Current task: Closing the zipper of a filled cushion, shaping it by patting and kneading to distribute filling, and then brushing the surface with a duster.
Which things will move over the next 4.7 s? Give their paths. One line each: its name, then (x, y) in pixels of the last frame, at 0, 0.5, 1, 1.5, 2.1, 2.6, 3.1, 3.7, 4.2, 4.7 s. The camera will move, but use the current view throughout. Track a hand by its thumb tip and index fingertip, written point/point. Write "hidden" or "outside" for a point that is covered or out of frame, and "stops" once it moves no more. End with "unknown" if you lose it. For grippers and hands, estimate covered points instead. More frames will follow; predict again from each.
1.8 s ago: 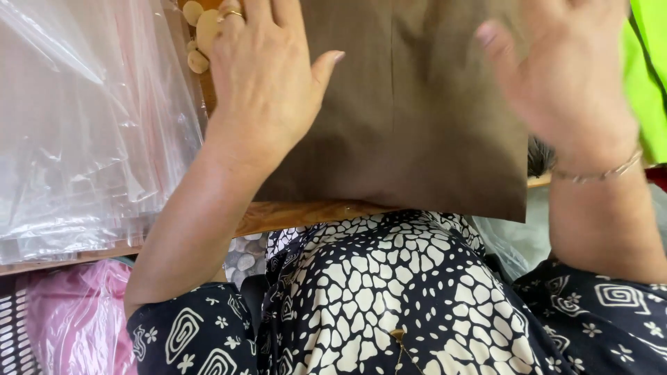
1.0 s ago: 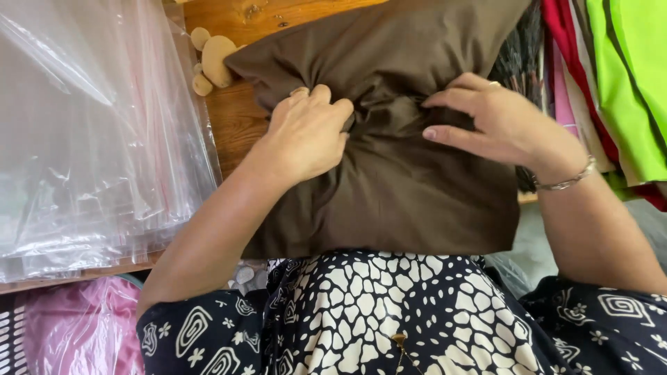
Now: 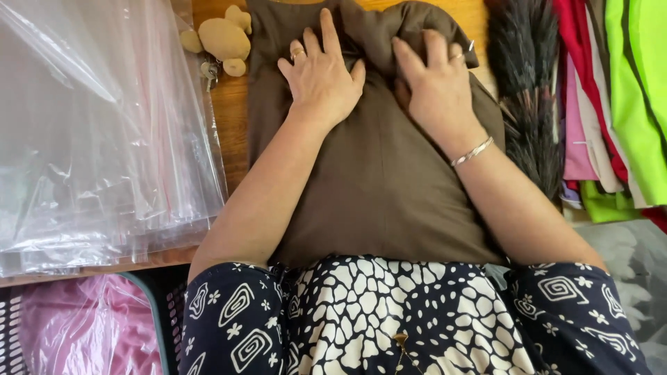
brown filled cushion: (373, 135) (335, 121) (372, 127) (387, 121) (377, 136) (330, 99) (372, 118) (378, 107) (375, 94) (375, 101)
left hand: (360, 61)/(322, 13) (265, 38)/(267, 5) (382, 82)/(359, 33) (392, 124)/(388, 84) (389, 138)/(364, 95) (261, 54)/(264, 6) (402, 123)/(380, 69) (386, 115)/(372, 75) (375, 37)/outside (364, 62)/(353, 31)
right hand: (404, 77)/(397, 40) (341, 61)/(322, 20) (432, 47)/(435, 13) (440, 57)/(447, 15) (441, 103)/(455, 91) (366, 33)/outside (433, 90)/(489, 8) (436, 101)/(431, 66) unknown

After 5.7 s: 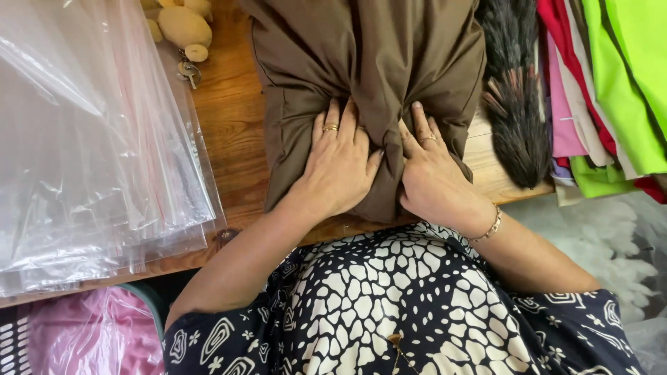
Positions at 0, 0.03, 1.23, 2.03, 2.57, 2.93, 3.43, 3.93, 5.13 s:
brown filled cushion: (370, 92) (369, 94) (376, 104) (360, 106) (367, 110) (355, 130) (360, 130) (357, 121) (354, 109)
left hand: (379, 155)/(358, 129) (377, 154)/(354, 129) (367, 145)/(362, 118) (345, 87)/(323, 32) (333, 28)/outside (353, 76)/(342, 76) (355, 87)/(345, 77) (337, 50)/(296, 55) (307, 62)/(298, 49)
right hand: (403, 190)/(387, 142) (406, 187)/(391, 142) (438, 179)/(427, 159) (393, 115)/(382, 92) (422, 35)/outside (397, 61)/(385, 55) (394, 63)/(409, 42) (434, 21)/(453, 7) (425, 36)/(445, 25)

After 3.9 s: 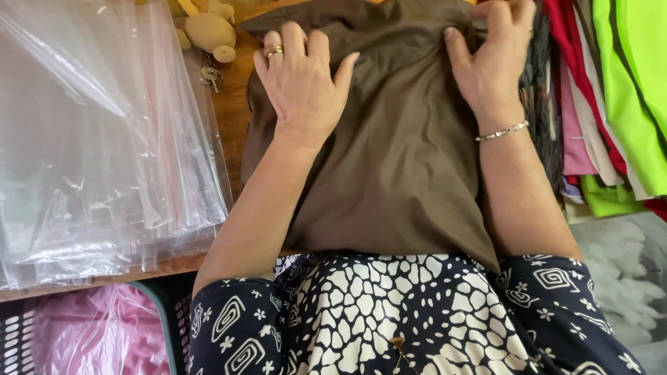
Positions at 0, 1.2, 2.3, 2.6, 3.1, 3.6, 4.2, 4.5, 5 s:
brown filled cushion: (370, 127) (367, 115) (370, 123) (392, 122) (386, 122) (360, 111) (377, 127) (372, 135) (366, 104)
left hand: (353, 57)/(315, 61) (323, 68)/(315, 55) (381, 82)/(375, 40) (402, 99)/(364, 88) (369, 93)/(342, 99) (365, 97)/(325, 89) (367, 83)/(353, 48) (365, 87)/(350, 51) (286, 29)/(272, 46)
right hand: (449, 32)/(469, 20) (440, 47)/(460, 37) (444, 93)/(433, 95) (454, 55)/(456, 41) (442, 48)/(455, 22) (476, 67)/(487, 47) (434, 70)/(433, 53) (390, 91)/(390, 57) (429, 81)/(456, 62)

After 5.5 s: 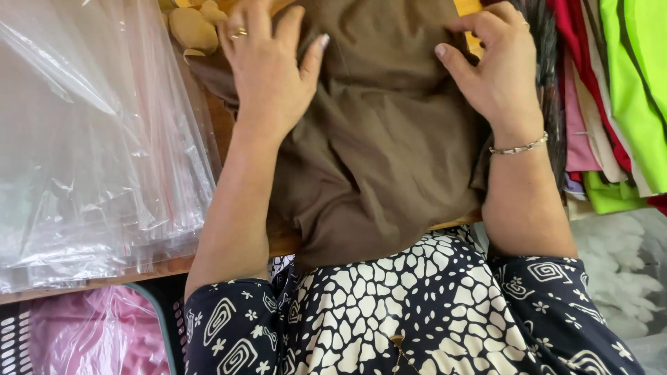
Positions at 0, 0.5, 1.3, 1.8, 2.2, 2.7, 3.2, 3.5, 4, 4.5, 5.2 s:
brown filled cushion: (370, 117) (371, 129) (370, 132) (373, 140) (374, 145) (379, 142) (381, 118) (394, 112) (387, 116) (393, 114) (372, 128)
left hand: (325, 41)/(303, 6) (370, 90)/(355, 95) (351, 88)/(362, 32) (377, 108)/(381, 50) (384, 111)/(382, 41) (383, 101)/(367, 46) (334, 49)/(299, 35) (323, 89)/(278, 90) (390, 90)/(370, 37) (383, 104)/(369, 72) (429, 99)/(419, 54)
right hand: (438, 54)/(444, 37) (414, 56)/(418, 12) (413, 85)/(408, 86) (394, 81)/(388, 40) (403, 87)/(414, 82) (404, 87)/(399, 65) (469, 98)/(473, 79) outside/(563, 15) (402, 188)/(422, 129) (415, 178)/(427, 113) (433, 187)/(440, 161)

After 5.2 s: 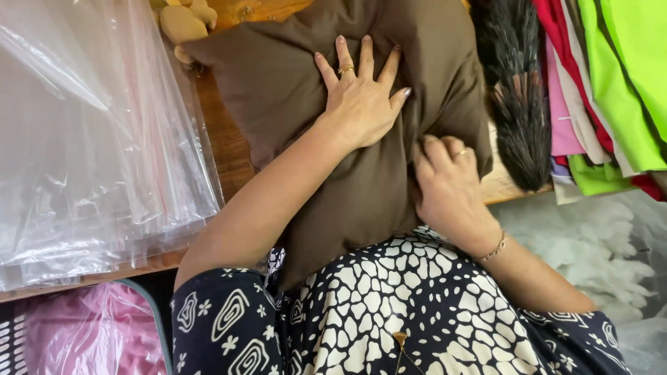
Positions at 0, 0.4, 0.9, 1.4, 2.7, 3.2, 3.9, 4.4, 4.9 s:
brown filled cushion: (356, 120) (359, 113) (371, 116) (362, 109) (383, 92) (378, 95) (372, 104) (369, 115) (357, 112)
left hand: (410, 89)/(400, 48) (406, 110)/(404, 64) (390, 103)/(374, 59) (372, 154)/(379, 132) (362, 175)/(366, 144) (336, 186)/(331, 104) (320, 165)/(332, 113) (332, 89)/(329, 78) (359, 117)/(338, 23)
right hand: (418, 176)/(423, 150) (411, 136)/(438, 127) (492, 144)/(494, 120) (461, 134)/(482, 140) (424, 182)/(406, 127) (457, 171)/(452, 101) (457, 146)/(452, 88) (434, 84)/(453, 62) (407, 98)/(401, 37)

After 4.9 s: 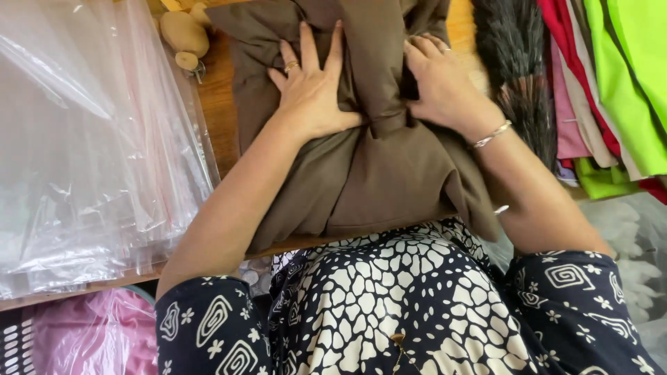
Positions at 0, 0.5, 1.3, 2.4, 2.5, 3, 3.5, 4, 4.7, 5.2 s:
brown filled cushion: (360, 115) (355, 107) (351, 90) (357, 126) (366, 132) (369, 139) (370, 146) (373, 156) (374, 142) (375, 138)
left hand: (362, 119)/(340, 25) (316, 92)/outside (337, 119)/(312, 41) (303, 165)/(309, 136) (297, 177)/(285, 122) (341, 112)/(346, 87) (348, 135)/(318, 76) (361, 144)/(343, 98) (349, 102)/(337, 88) (294, 65)/(275, 67)
right hand: (410, 99)/(403, 37) (440, 60)/outside (415, 113)/(428, 32) (455, 158)/(473, 149) (469, 169)/(473, 133) (418, 104)/(396, 104) (406, 141)/(412, 84) (408, 154)/(402, 117) (409, 124)/(405, 85) (456, 44)/(465, 53)

